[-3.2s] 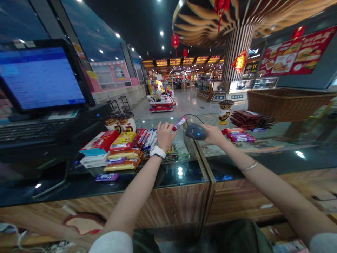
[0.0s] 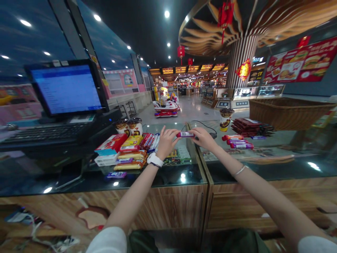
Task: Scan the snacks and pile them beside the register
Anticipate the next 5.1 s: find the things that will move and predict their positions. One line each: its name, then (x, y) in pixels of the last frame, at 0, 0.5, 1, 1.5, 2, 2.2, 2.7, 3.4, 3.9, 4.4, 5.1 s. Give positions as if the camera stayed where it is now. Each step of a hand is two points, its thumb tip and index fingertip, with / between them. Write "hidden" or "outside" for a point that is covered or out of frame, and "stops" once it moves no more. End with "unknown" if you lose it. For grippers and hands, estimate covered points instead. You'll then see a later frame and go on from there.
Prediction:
purple candy stick with red ends: (185, 134) (153, 144) (128, 153) (127, 154) (128, 157) (129, 161) (127, 161) (144, 139) (143, 145) (143, 146) (144, 139)
left hand: (180, 138)/(181, 132) (147, 148)/(148, 141) (121, 157)/(123, 150) (121, 160)/(122, 152) (121, 161)/(124, 155) (119, 162)/(124, 158) (121, 163)/(123, 156) (131, 146)/(135, 140) (135, 148)/(140, 146) (139, 150)/(141, 145) (160, 150)/(161, 141)
right hand: (192, 138)/(187, 133) (162, 147)/(157, 143) (135, 156)/(132, 153) (137, 159)/(129, 155) (137, 160)/(130, 157) (136, 163)/(132, 160) (137, 165)/(130, 158) (147, 144)/(145, 140) (144, 149)/(140, 145) (147, 154)/(141, 143) (171, 153)/(162, 143)

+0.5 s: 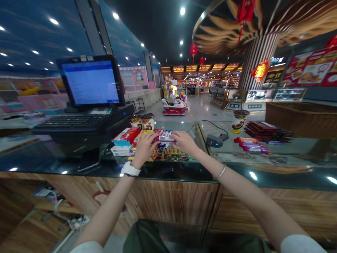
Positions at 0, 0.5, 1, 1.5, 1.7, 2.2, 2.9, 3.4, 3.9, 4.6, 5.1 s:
purple candy stick with red ends: (165, 138) (141, 145) (140, 146) (141, 149) (141, 153) (140, 153) (156, 133) (155, 139) (154, 140) (156, 133) (156, 133)
left hand: (159, 142)/(160, 136) (135, 148)/(136, 142) (134, 151)/(135, 144) (134, 151)/(137, 147) (133, 153)/(137, 149) (134, 154)/(137, 148) (144, 139)/(148, 133) (147, 141)/(151, 140) (151, 143)/(153, 139) (171, 145)/(173, 136) (211, 151)/(214, 143)
right hand: (173, 143)/(169, 138) (148, 148)/(145, 145) (149, 152)/(142, 147) (148, 153)/(143, 149) (148, 156)/(144, 152) (148, 157)/(143, 150) (159, 138)/(157, 134) (155, 142)/(152, 139) (158, 148)/(153, 137) (181, 149)/(173, 139) (220, 150)/(213, 138)

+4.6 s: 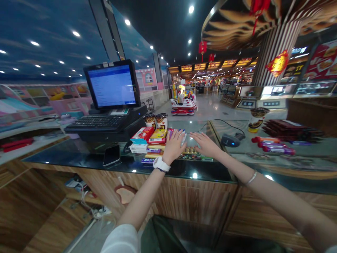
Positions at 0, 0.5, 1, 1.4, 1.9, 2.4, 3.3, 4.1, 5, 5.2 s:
purple candy stick with red ends: (279, 150) (279, 150) (279, 150) (279, 150) (276, 145) (277, 143) (231, 130) (216, 132) (213, 130) (211, 129)
left hand: (186, 142)/(187, 134) (228, 149)/(230, 141) (262, 153)/(268, 147) (266, 151)/(271, 142) (265, 150)/(268, 142) (262, 148)/(266, 140) (221, 134)/(223, 130) (210, 135)/(210, 132) (206, 133)/(206, 131) (205, 132)/(205, 130)
right hand: (195, 147)/(187, 137) (237, 149)/(229, 136) (276, 147)/(269, 138) (281, 150)/(277, 138) (282, 150)/(277, 142) (281, 147)/(276, 142) (234, 134)/(231, 130) (220, 136)/(216, 131) (238, 128)/(231, 121) (242, 136)/(229, 130)

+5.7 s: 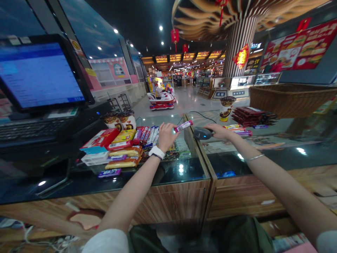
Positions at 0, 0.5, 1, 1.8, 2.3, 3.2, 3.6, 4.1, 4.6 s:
dark gray barcode scanner: (202, 134) (196, 129) (197, 129) (198, 129) (201, 133) (200, 136) stops
purple candy stick with red ends: (183, 126) (177, 124) (177, 124) (178, 123) (177, 123) (179, 124) (186, 128) (173, 131) (146, 135)
left hand: (179, 131)/(177, 129) (176, 130)/(173, 130) (175, 131)/(173, 131) (175, 130)/(173, 130) (175, 130)/(173, 131) (176, 130)/(175, 127) (182, 132)/(182, 128) (172, 133)/(172, 129) (147, 137)/(145, 131)
right hand: (211, 135)/(201, 129) (201, 134)/(196, 127) (201, 135)/(196, 127) (203, 135)/(198, 127) (208, 136)/(199, 130) (206, 129)/(198, 120) (194, 130)/(188, 124) (181, 131)/(174, 126) (153, 133)/(148, 131)

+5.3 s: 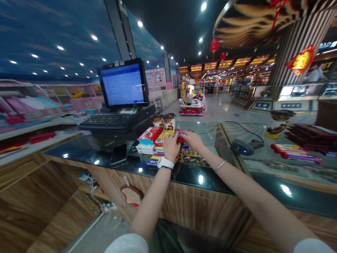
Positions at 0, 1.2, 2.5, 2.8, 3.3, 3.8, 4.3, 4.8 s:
purple candy stick with red ends: (301, 158) (301, 158) (301, 158) (301, 158) (301, 158) (301, 158) (298, 149) (276, 137)
left hand: (178, 141)/(180, 138) (181, 142)/(184, 137) (265, 160)/(272, 154) (286, 162)/(294, 155) (292, 157)/(297, 146) (289, 157)/(293, 148) (283, 152)/(289, 146) (264, 139)/(270, 137)
right hand: (184, 139)/(179, 136) (191, 141)/(182, 135) (276, 155)/(266, 141) (299, 159)/(288, 145) (305, 158)/(297, 143) (304, 158)/(297, 146) (309, 155)/(300, 146) (287, 143)/(277, 137)

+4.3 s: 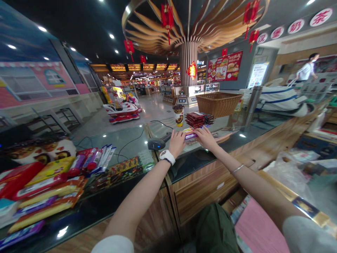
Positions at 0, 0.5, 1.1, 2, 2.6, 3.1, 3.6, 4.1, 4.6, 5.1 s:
dark gray barcode scanner: (157, 144) (157, 144) (157, 144) (157, 144) (157, 144) (157, 144) (158, 147) (156, 146) (146, 144) (145, 145)
purple candy stick with red ends: (190, 136) (175, 133) (136, 140) (136, 141) (138, 142) (138, 142) (136, 141) (134, 141) (127, 140) (126, 141)
left hand: (184, 141)/(186, 135) (169, 137)/(172, 134) (129, 145)/(132, 141) (130, 147)/(131, 140) (133, 148)/(133, 140) (133, 148)/(134, 142) (129, 148)/(130, 141) (128, 148)/(128, 142) (123, 147)/(123, 142) (122, 148)/(122, 146)
right hand: (196, 137)/(191, 133) (182, 135)/(177, 132) (143, 139)/(139, 138) (142, 145)/(138, 136) (144, 142)/(140, 138) (144, 144)/(139, 139) (170, 142)/(159, 140) (165, 146)/(157, 144) (154, 147)/(151, 141) (153, 149)/(151, 144)

